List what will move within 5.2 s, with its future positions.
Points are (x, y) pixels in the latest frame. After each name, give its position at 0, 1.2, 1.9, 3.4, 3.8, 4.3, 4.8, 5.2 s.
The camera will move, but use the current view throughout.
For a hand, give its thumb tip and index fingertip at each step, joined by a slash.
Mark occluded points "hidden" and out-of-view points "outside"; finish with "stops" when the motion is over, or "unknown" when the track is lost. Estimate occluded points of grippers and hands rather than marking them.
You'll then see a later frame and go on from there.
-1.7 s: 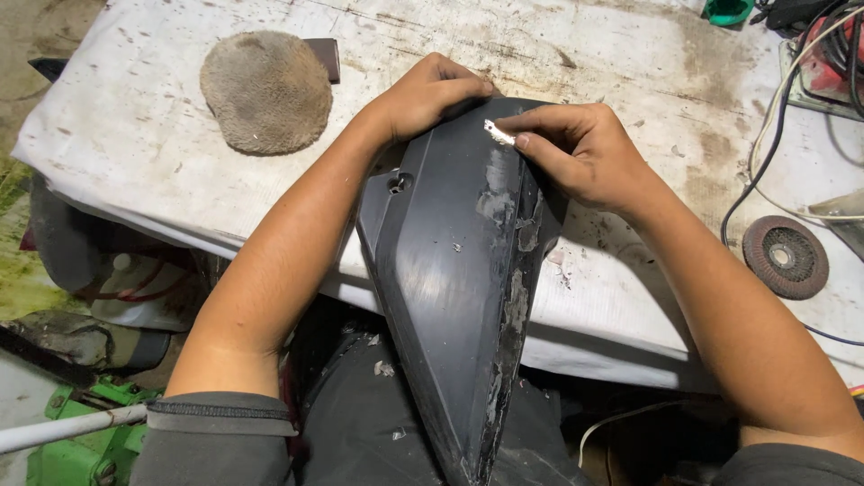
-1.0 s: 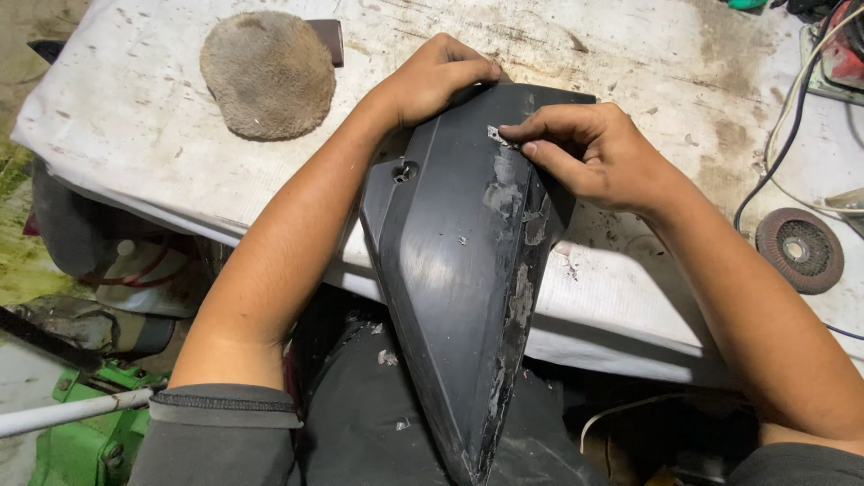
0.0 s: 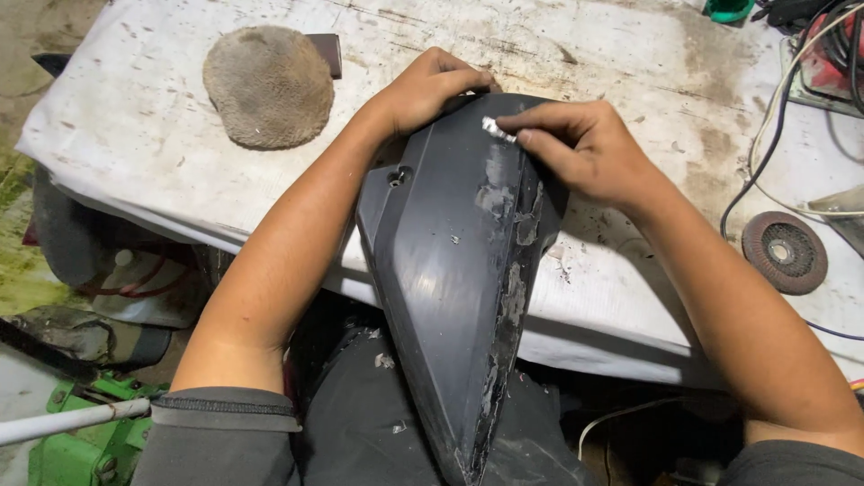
small metal razor blade: (498, 130) (514, 95) (530, 87) (527, 105) (522, 116) (527, 102) (534, 100) (538, 108)
left hand: (490, 76)/(496, 95) (511, 102)/(518, 94) (466, 39)/(471, 36) (480, 86)/(507, 89) stops
right hand: (521, 138)/(497, 123) (530, 115)/(518, 89) (545, 108)/(537, 87) (544, 112)/(524, 96) (544, 127)/(520, 112) (545, 112)/(524, 94) (549, 107)/(531, 88) (552, 116)/(536, 97)

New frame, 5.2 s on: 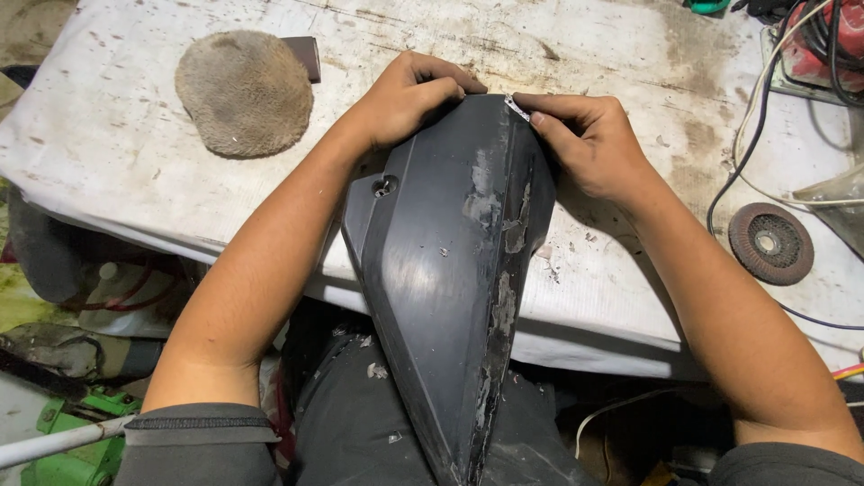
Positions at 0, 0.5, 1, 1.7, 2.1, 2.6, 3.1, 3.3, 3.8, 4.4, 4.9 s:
small metal razor blade: (518, 109) (514, 105) (513, 111) (513, 111) (512, 111) (509, 111) (503, 127) (503, 116) (502, 113) (493, 137) (507, 120)
right hand: (533, 117)/(516, 98) (530, 111)/(509, 95) (532, 118)/(510, 102) (534, 117)/(509, 106) (531, 117)/(508, 102) (530, 119)/(507, 105) (532, 136)/(502, 119) (532, 128)/(503, 112) (529, 126)/(502, 108) (522, 147)/(490, 127) (529, 131)/(505, 110)

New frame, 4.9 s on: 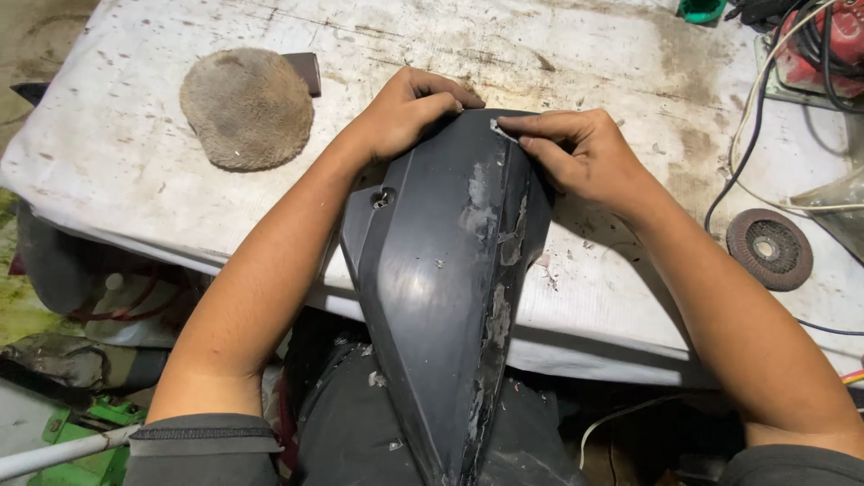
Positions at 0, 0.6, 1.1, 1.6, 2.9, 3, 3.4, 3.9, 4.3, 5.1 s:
small metal razor blade: (502, 131) (496, 141) (504, 143) (510, 140) (512, 147) (499, 169) (510, 141) (492, 156) (491, 156) (493, 177)
right hand: (524, 142)/(500, 122) (525, 153)/(494, 135) (532, 153)/(503, 137) (539, 151)/(508, 136) (541, 163)/(510, 142) (527, 180)/(497, 166) (529, 155)/(503, 136) (517, 172)/(488, 154) (518, 169)/(489, 151) (516, 188)/(486, 171)

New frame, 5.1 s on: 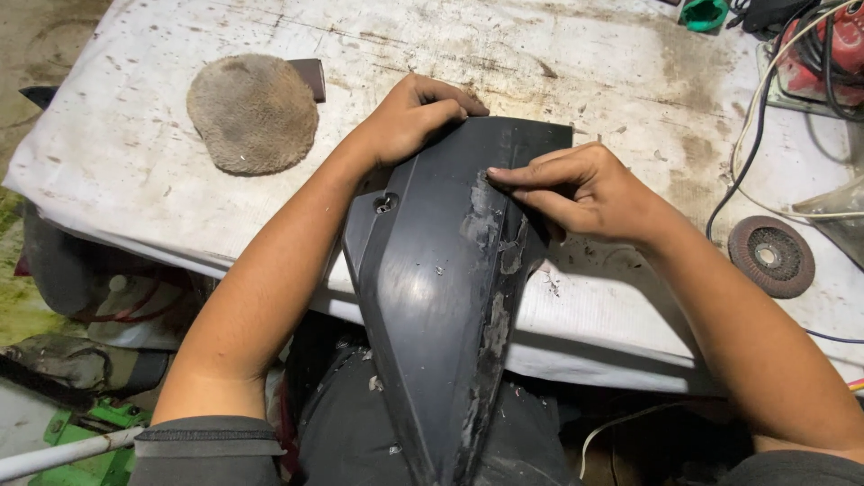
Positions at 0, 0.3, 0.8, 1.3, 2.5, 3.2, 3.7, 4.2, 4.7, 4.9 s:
small metal razor blade: (495, 182) (493, 184) (491, 180) (491, 184) (504, 171) (514, 163) (503, 176) (507, 180) (515, 188) (514, 190)
right hand: (518, 194)/(489, 176) (519, 198)/(492, 187) (519, 192)/(490, 176) (519, 197)/(489, 181) (530, 187)/(502, 175) (540, 177)/(510, 159) (529, 192)/(499, 174) (533, 191)/(503, 176) (542, 199)/(510, 182) (541, 202)/(509, 185)

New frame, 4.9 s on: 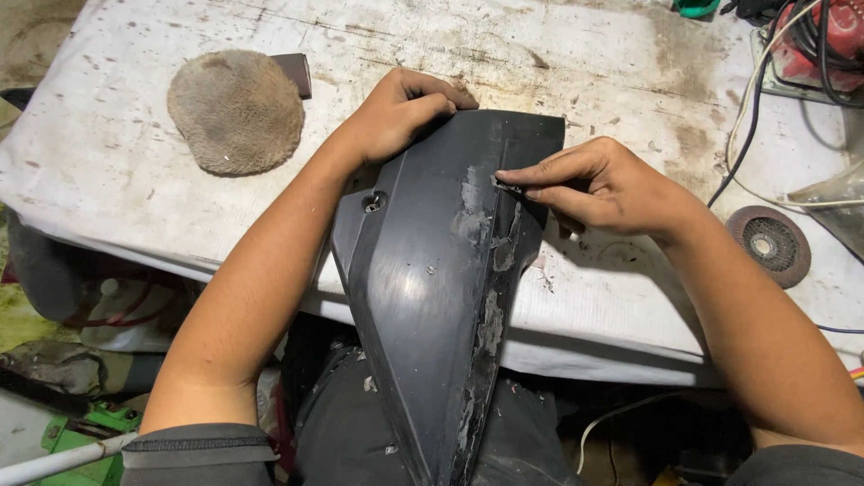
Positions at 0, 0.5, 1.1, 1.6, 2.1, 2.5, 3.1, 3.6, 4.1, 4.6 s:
right hand: (532, 197)/(499, 181) (534, 206)/(499, 191) (537, 204)/(501, 188) (537, 196)/(503, 182) (535, 204)/(502, 188) (516, 202)/(483, 171) (519, 184)/(502, 165) (516, 201)/(502, 180) (514, 201)/(498, 182) (512, 187)/(498, 169)

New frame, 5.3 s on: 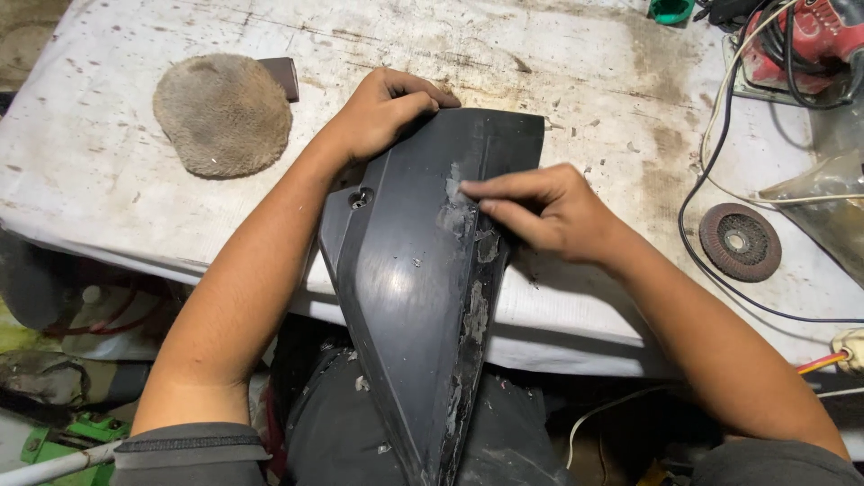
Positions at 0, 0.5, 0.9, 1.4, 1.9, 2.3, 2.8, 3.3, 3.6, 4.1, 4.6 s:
black plastic fairing panel: (420, 271) (428, 236) (428, 236) (428, 236) (428, 236) (431, 240) (419, 280) stops
small metal razor blade: (468, 194) (482, 64) (446, 94) (441, 99) (482, 97) (467, 128) (469, 153) (459, 171) (455, 182) (453, 207) (463, 161)
left hand: (431, 99)/(455, 106) (423, 55)/(423, 54) (454, 111)/(452, 98) (446, 110)/(443, 115) (437, 115)/(422, 108) (435, 91)/(427, 82) (433, 89)/(439, 105) (432, 115)/(447, 114) (425, 106)/(444, 117) (427, 106)/(447, 120) (430, 112)/(446, 114)
right hand: (488, 209)/(465, 190) (498, 80)/(491, 74) (456, 96)/(455, 109) (460, 110)/(461, 124) (498, 107)/(499, 117) (483, 141)/(466, 121) (487, 162)/(463, 141) (479, 182)/(453, 166) (475, 189)/(446, 176) (472, 212)/(439, 197) (482, 171)/(458, 155)

